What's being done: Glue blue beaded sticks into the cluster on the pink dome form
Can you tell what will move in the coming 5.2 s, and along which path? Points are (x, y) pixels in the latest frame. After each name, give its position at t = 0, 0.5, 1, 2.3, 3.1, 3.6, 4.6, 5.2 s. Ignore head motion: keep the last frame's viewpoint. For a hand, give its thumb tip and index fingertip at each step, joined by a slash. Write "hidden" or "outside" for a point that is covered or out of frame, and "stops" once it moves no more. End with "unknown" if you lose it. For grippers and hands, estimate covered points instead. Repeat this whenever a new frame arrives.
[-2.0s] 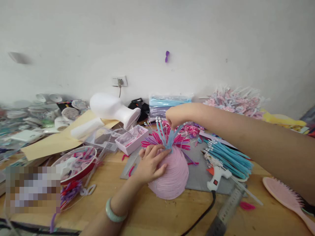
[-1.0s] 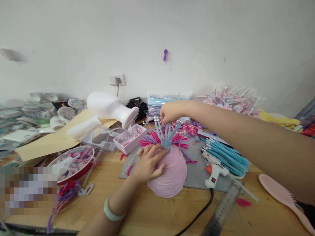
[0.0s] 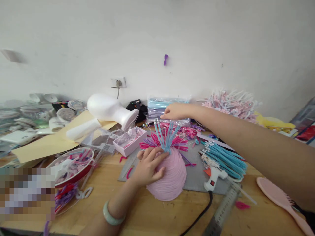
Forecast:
blue beaded stick bunch: (169, 136) (168, 135) (167, 137) (169, 168) (170, 136) (170, 137) (176, 141) (175, 137)
left hand: (163, 167)/(168, 154) (164, 167)/(168, 155) (162, 163)/(167, 150) (161, 162)/(165, 161) (162, 163)/(168, 153) stops
right hand: (161, 118)/(166, 120) (168, 124)/(168, 125) (164, 139)/(165, 135) (168, 165)/(162, 163) (166, 127)/(167, 125) (166, 127)/(163, 119) (185, 136)/(187, 131) (180, 126)/(183, 120)

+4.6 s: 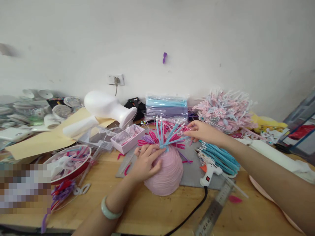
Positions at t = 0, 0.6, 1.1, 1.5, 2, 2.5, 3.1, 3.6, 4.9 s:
blue beaded stick bunch: (174, 139) (172, 135) (166, 134) (165, 138) (166, 133) (170, 134) stops
left hand: (159, 160)/(165, 150) (159, 160)/(165, 151) (167, 138)/(161, 139) (166, 137)/(164, 139) (164, 136)/(162, 140) (162, 141)/(160, 142) (162, 137)/(165, 134) (160, 140)/(164, 135) (160, 137)/(162, 132)
right hand: (183, 134)/(184, 129) (178, 124)/(181, 119) (161, 123)/(161, 109) (158, 122)/(159, 112) (170, 143)/(167, 142) (165, 143)/(162, 143) (166, 142)/(162, 142) stops

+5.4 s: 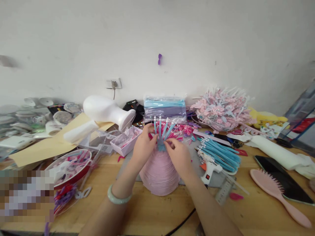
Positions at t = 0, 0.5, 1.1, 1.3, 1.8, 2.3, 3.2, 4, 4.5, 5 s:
left hand: (156, 135)/(154, 125) (154, 133)/(152, 131) (162, 150)/(164, 150) (163, 150)/(164, 152) (164, 152)/(162, 156) stops
right hand: (166, 143)/(165, 143) (167, 144)/(165, 144) (164, 143)/(164, 146) (163, 142)/(166, 148) (163, 142)/(167, 147) (163, 143)/(167, 148) (170, 136)/(172, 145) (165, 140)/(166, 147) (163, 141)/(167, 149) (163, 140)/(166, 147)

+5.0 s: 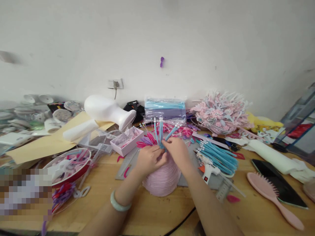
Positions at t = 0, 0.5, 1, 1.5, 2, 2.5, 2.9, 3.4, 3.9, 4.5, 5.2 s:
blue beaded stick bunch: hidden hidden hidden hidden hidden (259, 120) (145, 144) (123, 145) (123, 145) (139, 141) (145, 141)
left hand: (164, 153)/(162, 157) (162, 151)/(162, 152) (158, 149)/(160, 151) (138, 146)/(147, 150) (133, 143)/(140, 149) (131, 143)/(141, 149) (154, 153)/(155, 157) (133, 139)/(136, 140) (133, 140)/(137, 145) (144, 141)/(144, 152) (153, 146)/(156, 143)
right hand: (163, 141)/(165, 148) (163, 142)/(166, 150) (182, 147)/(186, 155) (222, 183)/(224, 192) (227, 162)/(226, 166) (246, 137)/(237, 140) (159, 158)/(153, 161) (170, 152)/(164, 145) (170, 155)/(160, 147) (160, 155)/(158, 151) (158, 158)/(159, 163)

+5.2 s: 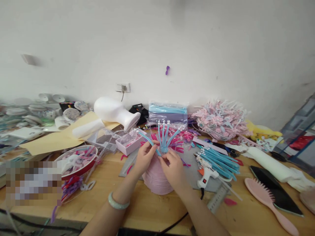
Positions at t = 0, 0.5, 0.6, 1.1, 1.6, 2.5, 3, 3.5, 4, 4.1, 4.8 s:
blue beaded stick bunch: (149, 141) (149, 146) (150, 146) (151, 150) (152, 147) (149, 150) (149, 154) (153, 164) (153, 164) (151, 162) (149, 138)
left hand: (157, 145)/(159, 143) (151, 140)/(156, 137) (149, 138)/(154, 137) (148, 139)/(151, 145) (147, 139)/(151, 142) (163, 150)/(163, 152) (165, 152)/(165, 154) (166, 156)/(168, 157) (165, 155)/(168, 157) (164, 154)/(166, 156) (155, 141)/(151, 149)
right hand: (160, 157)/(161, 163) (161, 159)/(161, 166) (161, 159)/(161, 166) (161, 164)/(163, 171) (166, 158)/(163, 162) (169, 153)/(166, 155) (170, 155)/(166, 155) (172, 153)/(169, 158) (171, 153)/(168, 157) (170, 153)/(166, 156) (162, 157)/(158, 154)

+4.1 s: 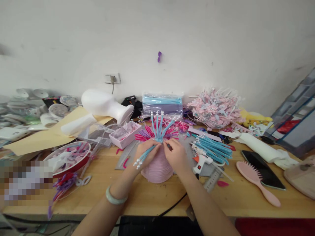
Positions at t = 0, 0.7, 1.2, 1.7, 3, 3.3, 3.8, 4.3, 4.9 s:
blue beaded stick bunch: (146, 153) (143, 130) (148, 127) (153, 126) (149, 127) (149, 126) (149, 127) (139, 127) (143, 131)
left hand: (159, 145)/(161, 147) (150, 133)/(145, 141) (154, 134)/(148, 141) (155, 136)/(155, 141) (156, 138)/(155, 141) (155, 138)/(156, 140) (154, 138)/(156, 140) (147, 135)/(148, 142) (152, 139)/(154, 143)
right hand: (165, 143)/(161, 147) (157, 148)/(153, 146) (158, 148)/(153, 144) (158, 148)/(154, 144) (158, 148)/(154, 144) (160, 146)/(157, 141) (196, 158)/(202, 174) (185, 153)/(188, 164) (159, 145)/(159, 153)

